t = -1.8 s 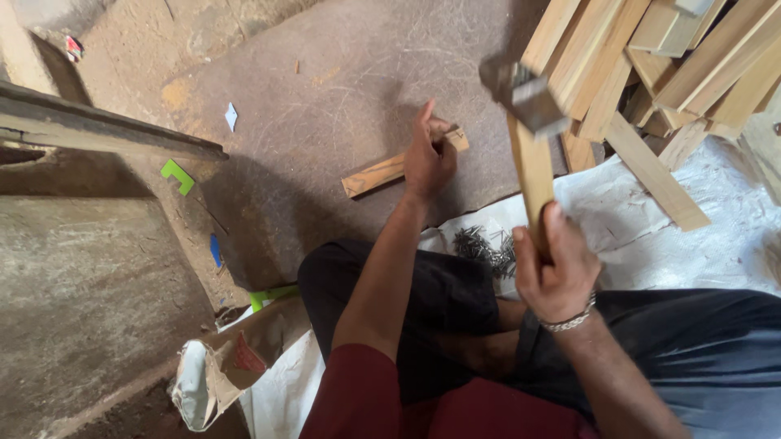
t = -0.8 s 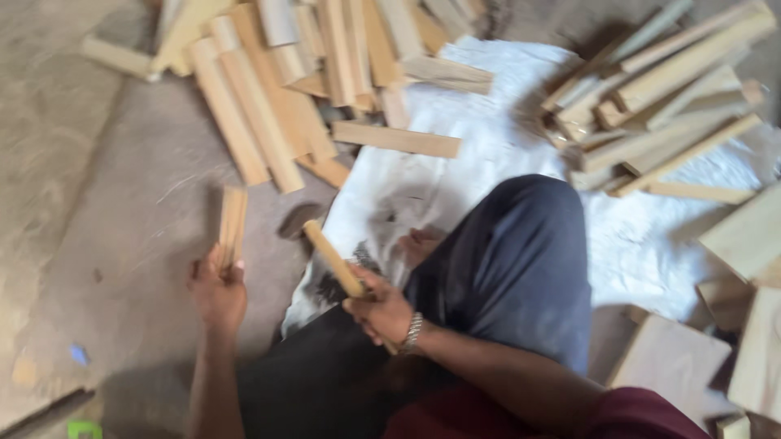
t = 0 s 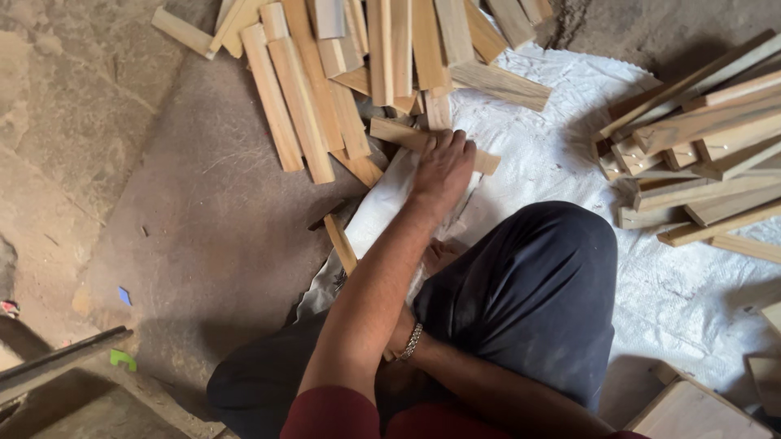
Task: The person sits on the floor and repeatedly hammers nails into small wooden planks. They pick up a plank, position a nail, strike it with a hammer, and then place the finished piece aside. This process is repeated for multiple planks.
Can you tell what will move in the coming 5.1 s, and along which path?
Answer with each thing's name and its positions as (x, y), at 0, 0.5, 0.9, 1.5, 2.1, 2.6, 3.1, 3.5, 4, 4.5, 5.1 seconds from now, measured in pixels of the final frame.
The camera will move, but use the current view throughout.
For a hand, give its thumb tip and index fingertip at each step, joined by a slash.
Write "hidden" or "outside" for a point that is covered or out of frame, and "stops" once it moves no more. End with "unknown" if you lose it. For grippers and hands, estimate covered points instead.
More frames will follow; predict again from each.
wooden-handled hammer: (347, 256) (342, 260) (353, 278) (355, 282) (318, 271) (318, 266) (374, 269) (373, 267) (368, 265) (363, 264) (303, 259)
small wooden plank: (434, 146) (398, 218) (249, 288) (276, 276) (276, 269) stops
left hand: (460, 168)/(465, 150) (401, 246)/(393, 252) (271, 276)/(248, 265) (284, 273)/(272, 265) (381, 300)/(380, 293) (378, 302)/(375, 294) (336, 277)/(335, 270) (300, 266)/(297, 257) (287, 228)/(285, 223) (290, 230)/(284, 222) (295, 232)/(258, 219)
right hand: (352, 310)/(357, 302) (359, 304)/(361, 313) (359, 314)/(367, 270) (366, 323)/(370, 277) (341, 310)/(327, 266) (345, 299)/(330, 252) (376, 305)/(384, 258) (376, 303)/(382, 257) (371, 304)/(378, 257) (368, 306)/(375, 257) (329, 295)/(310, 257)

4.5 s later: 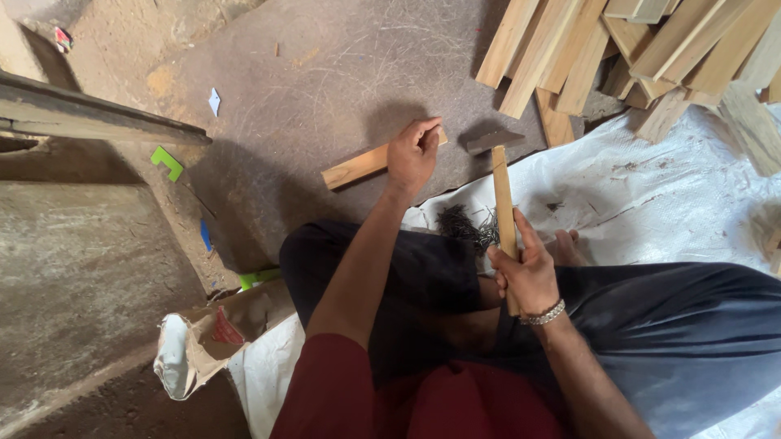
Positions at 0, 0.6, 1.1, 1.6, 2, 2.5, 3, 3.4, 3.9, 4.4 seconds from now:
wooden-handled hammer: (504, 210) (475, 172) (479, 156) (490, 182) (512, 206) (518, 195) (512, 189) (488, 190) (476, 190) (509, 215)
left hand: (439, 131)/(440, 120) (438, 136)/(417, 99) (436, 138)/(412, 96) (430, 142)/(408, 101) (443, 131)/(430, 111) (340, 144)/(320, 144) (416, 150)/(409, 124) (466, 245)/(464, 240) (484, 253)/(480, 248) (445, 181)/(438, 169)
right hand: (490, 252)/(514, 210) (477, 223)/(487, 176) (481, 221)/(494, 175) (484, 237)/(499, 192) (497, 254)/(525, 212) (502, 240)/(533, 197) (498, 241)/(528, 198) (476, 248)/(501, 206) (470, 241)/(494, 194) (494, 257)/(522, 214)

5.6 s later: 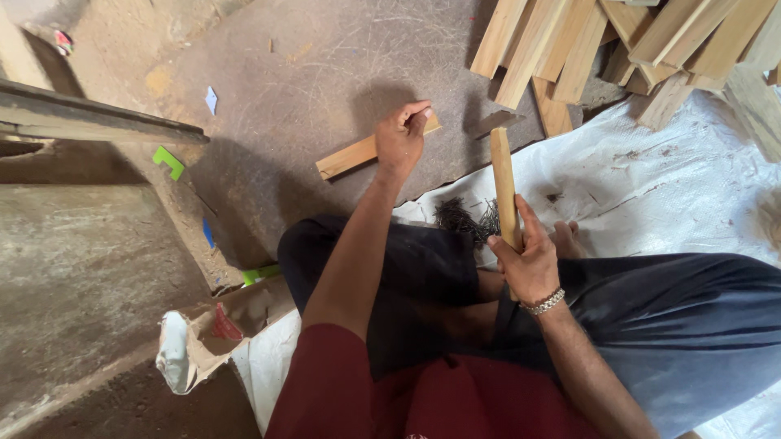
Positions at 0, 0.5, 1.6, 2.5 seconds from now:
wooden-handled hammer: (504, 193) (502, 192) (455, 165) (477, 211)
left hand: (429, 110)/(427, 101) (428, 113)/(427, 104) (427, 128)/(410, 87) (423, 127)/(412, 96)
right hand: (490, 240)/(520, 196) (488, 240)/(518, 197) (463, 215)/(471, 170) (465, 255)/(495, 211)

